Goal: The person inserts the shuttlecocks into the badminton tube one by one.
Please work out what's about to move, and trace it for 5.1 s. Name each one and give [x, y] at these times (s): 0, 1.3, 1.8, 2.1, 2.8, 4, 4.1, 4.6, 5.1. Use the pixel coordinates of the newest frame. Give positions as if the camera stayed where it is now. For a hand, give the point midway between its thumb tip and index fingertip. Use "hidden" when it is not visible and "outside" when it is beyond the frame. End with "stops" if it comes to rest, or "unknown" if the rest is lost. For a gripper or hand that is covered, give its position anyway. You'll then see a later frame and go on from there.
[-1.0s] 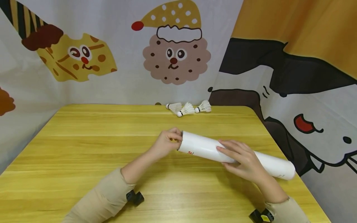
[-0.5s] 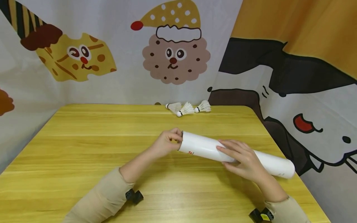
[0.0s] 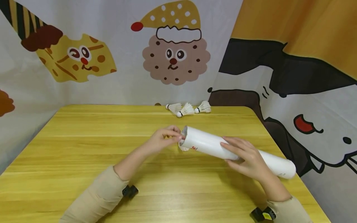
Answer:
white badminton tube: [238, 154] [239, 141] stops
left hand: [183, 139] [175, 112] [175, 112] [174, 111] [174, 112] [169, 113] [169, 113] [170, 112] [170, 108]
right hand: [225, 153] [228, 139] [227, 140] [226, 141] stops

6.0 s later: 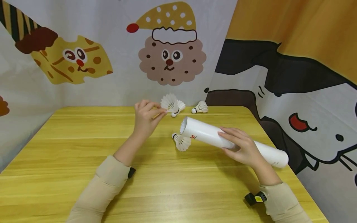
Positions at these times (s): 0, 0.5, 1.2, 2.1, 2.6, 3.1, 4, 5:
white feather shuttlecock: [170, 104] [174, 112] [181, 122] [182, 127] hidden hidden hidden hidden
left hand: [167, 112] [169, 120] [179, 130] [183, 134] [184, 134] [184, 135] [174, 120] [176, 104]

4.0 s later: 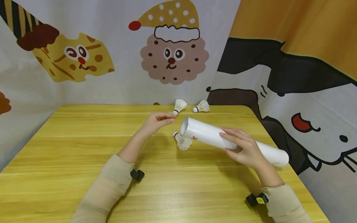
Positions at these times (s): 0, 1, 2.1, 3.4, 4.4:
white feather shuttlecock: [179, 107] [180, 107] [175, 108] [175, 112] [179, 127]
left hand: [176, 119] [178, 103] [176, 104] [168, 111] [176, 130]

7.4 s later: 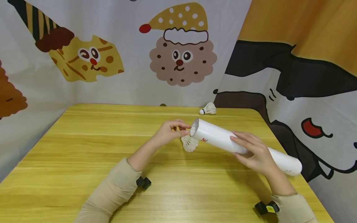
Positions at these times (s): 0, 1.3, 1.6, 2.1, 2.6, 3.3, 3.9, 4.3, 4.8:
white badminton tube: [247, 147] [254, 146] [254, 146] [255, 145] [254, 145] [251, 147] [245, 149] [243, 151] [240, 153]
white feather shuttlecock: [189, 143] [189, 143] [190, 143] [189, 142] [181, 139] [177, 128] [182, 131] [184, 136] [182, 139]
left hand: [191, 131] [189, 140] [189, 142] [184, 141] [178, 133] [171, 123] [176, 127] [184, 129] [185, 132]
right hand: [235, 147] [243, 143] [244, 143] [244, 143] [243, 143] [238, 145] [233, 149] [229, 151] [226, 154]

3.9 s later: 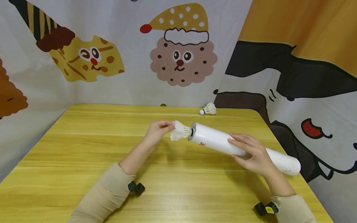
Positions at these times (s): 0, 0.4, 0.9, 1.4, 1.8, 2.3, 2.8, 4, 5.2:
white feather shuttlecock: [182, 131] [184, 136] [182, 139] [184, 141] hidden hidden hidden hidden hidden
left hand: [176, 127] [184, 130] [185, 132] [189, 138] [191, 138] [192, 134] [191, 134] [192, 120] [209, 108]
right hand: [233, 149] [229, 151] [227, 154] [225, 154] [226, 153] [228, 152] [228, 153] [231, 153] [236, 154]

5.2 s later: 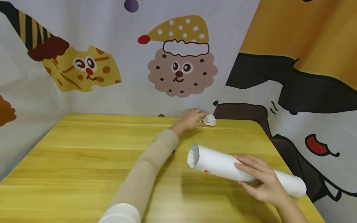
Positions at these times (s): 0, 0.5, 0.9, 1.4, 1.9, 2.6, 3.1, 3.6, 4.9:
white feather shuttlecock: [209, 120] [209, 120] [205, 121] [201, 120] [195, 117] [187, 120] [179, 131] [181, 145] [190, 158]
left hand: [209, 119] [214, 120] [208, 121] [201, 121] [194, 121] [182, 123] [170, 133] [174, 150] [191, 164]

